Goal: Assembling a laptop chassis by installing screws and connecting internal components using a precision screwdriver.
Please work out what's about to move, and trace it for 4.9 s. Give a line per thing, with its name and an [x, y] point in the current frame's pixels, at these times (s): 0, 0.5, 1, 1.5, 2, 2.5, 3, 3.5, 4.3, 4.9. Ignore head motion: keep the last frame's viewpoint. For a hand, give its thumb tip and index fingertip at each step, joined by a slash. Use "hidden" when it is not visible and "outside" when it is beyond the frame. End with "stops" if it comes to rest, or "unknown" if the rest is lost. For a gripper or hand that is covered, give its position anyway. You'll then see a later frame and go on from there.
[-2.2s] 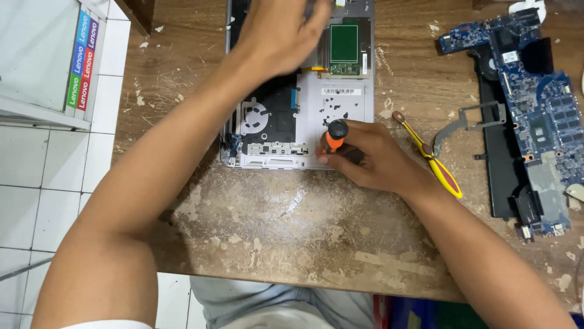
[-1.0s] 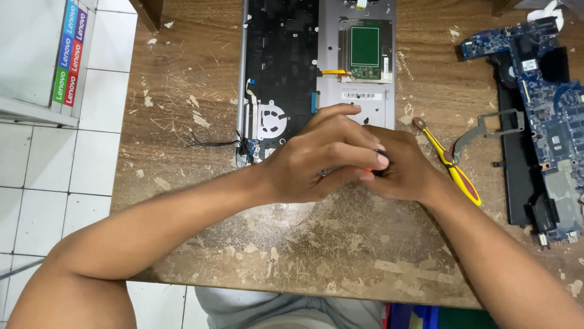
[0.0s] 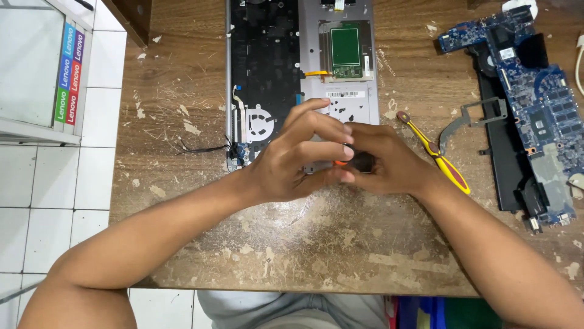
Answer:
orange and black precision screwdriver: [343, 162] [348, 155] [351, 149] [357, 138] [365, 124] [368, 121] [382, 109] [411, 94] [405, 94] [406, 94]
left hand: [350, 180]/[345, 155] [341, 172]/[357, 147] [314, 145]/[334, 136] [322, 157]/[333, 144] [322, 157]/[330, 146] [321, 156]/[332, 147] [336, 159]/[332, 155] [319, 129]/[317, 127] [309, 132]/[313, 115] [307, 144]/[307, 105]
right hand: [335, 172]/[334, 160] [338, 165]/[337, 157] [332, 162]/[330, 156] [333, 156]/[341, 154] [341, 148]/[346, 143] [340, 147]/[348, 143] [352, 134]/[354, 126] [375, 115]/[377, 109] [368, 113]/[376, 113] [368, 110]/[379, 108]

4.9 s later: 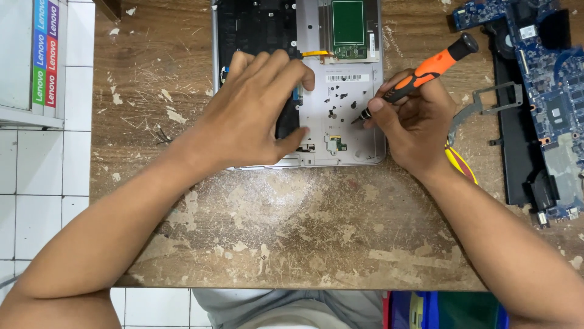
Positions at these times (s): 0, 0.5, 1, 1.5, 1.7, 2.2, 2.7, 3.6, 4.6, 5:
orange and black precision screwdriver: [418, 79] [424, 76] [433, 71] [434, 68] [412, 76] [412, 77] [392, 94] [385, 101] stops
silver laptop chassis: [297, 63] [297, 63] [298, 60] [297, 59] [298, 59] [296, 59] [296, 60] [296, 88] stops
left hand: [306, 135]/[306, 91] [308, 160]/[299, 162] [300, 178]/[299, 166] [298, 178]/[302, 163] [299, 179]/[302, 166] [300, 178]/[295, 168] [299, 172]/[292, 172] [302, 139]/[297, 146] [316, 141]/[314, 138] [316, 138]/[316, 136]
right hand: [375, 97]/[386, 94] [385, 90]/[392, 92] [394, 83]/[399, 89] [392, 80]/[405, 89] [375, 86]/[390, 91] [371, 92]/[383, 99] [354, 111]/[365, 104] [346, 117]/[355, 113] [350, 112]/[360, 106] [351, 112]/[359, 107]

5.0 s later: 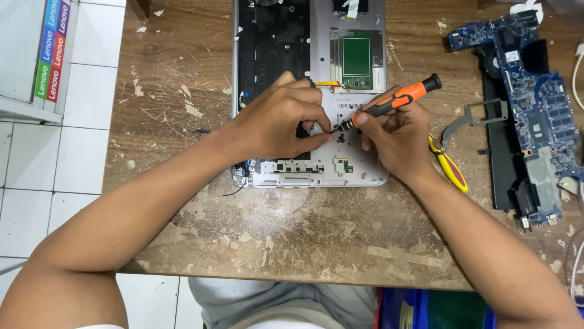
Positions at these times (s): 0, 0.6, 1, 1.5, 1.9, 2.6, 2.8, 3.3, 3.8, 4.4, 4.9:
orange and black precision screwdriver: [390, 104] [391, 103] [391, 103] [385, 110] [380, 114] [383, 113] [383, 115] [389, 110] [384, 114] [396, 104] [410, 99]
left hand: [325, 136]/[326, 134] [314, 127]/[313, 126] [312, 127]/[311, 129] [312, 132]/[312, 132] [308, 138]/[314, 135] [313, 139]/[318, 137] [313, 140]/[319, 136] [324, 170]/[317, 140] [321, 168]/[314, 140] [330, 151]/[333, 120] [334, 176]/[355, 121]
right hand: [358, 116]/[365, 112] [358, 114]/[367, 109] [357, 113]/[365, 109] [349, 121]/[360, 114] [346, 127]/[355, 119] [349, 123]/[357, 119] [349, 126]/[358, 123] [355, 121]/[363, 115] [349, 126]/[356, 123] [363, 109]/[369, 103] [374, 100]/[387, 104]

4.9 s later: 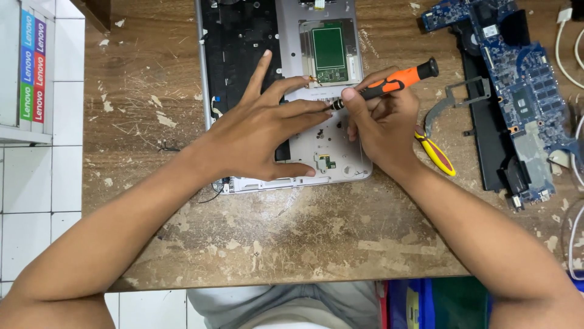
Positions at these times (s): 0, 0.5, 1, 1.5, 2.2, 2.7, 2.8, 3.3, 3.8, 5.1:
orange and black precision screwdriver: [383, 88] [384, 108] [370, 104] [393, 99] [379, 115] [378, 114] [371, 109] [382, 97] [400, 89] [370, 119]
bunch of tiny black screws: [326, 124] [326, 124] [326, 124] [326, 124] [326, 124] [321, 111] [320, 108] [326, 96] [335, 93] [327, 135]
left hand: [314, 175]/[330, 116] [314, 172]/[307, 131] [313, 172]/[305, 127] [312, 182]/[316, 147] [319, 163]/[300, 126] [318, 156]/[296, 125] [314, 149]/[290, 121] [313, 145]/[291, 120] [315, 148]/[325, 94] [323, 147]/[319, 125]
right hand: [347, 92]/[361, 95] [340, 105]/[354, 112] [332, 107]/[345, 104] [353, 95]/[366, 105] [338, 124]/[351, 123] [337, 118]/[344, 112] [330, 114]/[339, 111] [350, 95]/[354, 91] [373, 80]/[375, 83] [333, 134]/[341, 118]

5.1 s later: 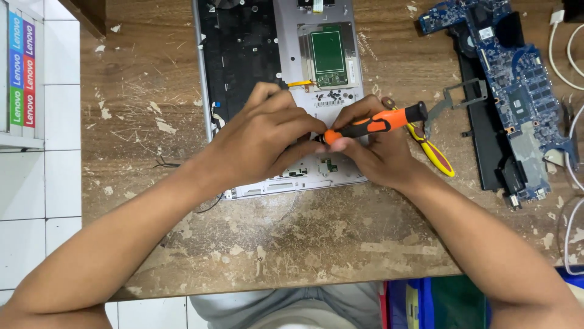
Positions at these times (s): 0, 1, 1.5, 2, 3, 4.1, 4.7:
orange and black precision screwdriver: [372, 124] [310, 59] [307, 108] [311, 105] [308, 115] stops
strip of translucent tape: hidden hidden hidden [339, 76] [335, 68] [357, 100] hidden
left hand: [326, 153]/[322, 131] [293, 115]/[298, 107] [292, 161]/[296, 154] [294, 160]/[292, 156] [290, 164]/[287, 161] [292, 163]/[289, 157] [292, 164]/[290, 157]
right hand: [335, 139]/[343, 123] [322, 137]/[330, 134] [343, 123]/[349, 122] [332, 78]/[333, 71] [332, 85]/[329, 71] [354, 104]/[349, 98] [349, 125]/[349, 123]

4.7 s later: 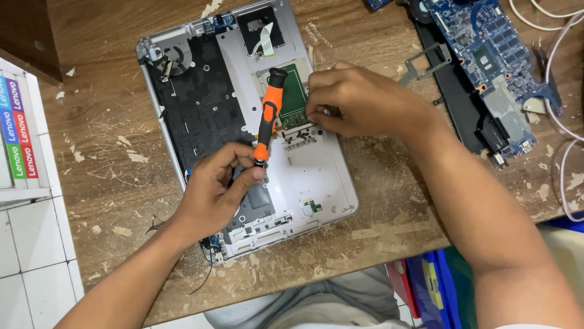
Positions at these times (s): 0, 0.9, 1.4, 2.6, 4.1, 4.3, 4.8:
orange and black precision screwdriver: [268, 117] [275, 113] [275, 105] [305, 125] [317, 105] [315, 104] [314, 101]
small silver metal bracket: [308, 208] [308, 208] [308, 208] [308, 208] [252, 153] [247, 149] [253, 148]
left hand: [262, 172]/[260, 166] [265, 165]/[259, 163] [241, 145]/[237, 132] [275, 187]/[262, 147] [250, 160]/[241, 158] [245, 157]/[235, 156] [243, 157]/[241, 154]
right hand: [314, 121]/[313, 119] [318, 237]/[329, 202] [272, 185]/[305, 166] [279, 134]/[287, 136] [302, 93]/[306, 113] [298, 93]/[303, 114] [297, 94]/[301, 115]

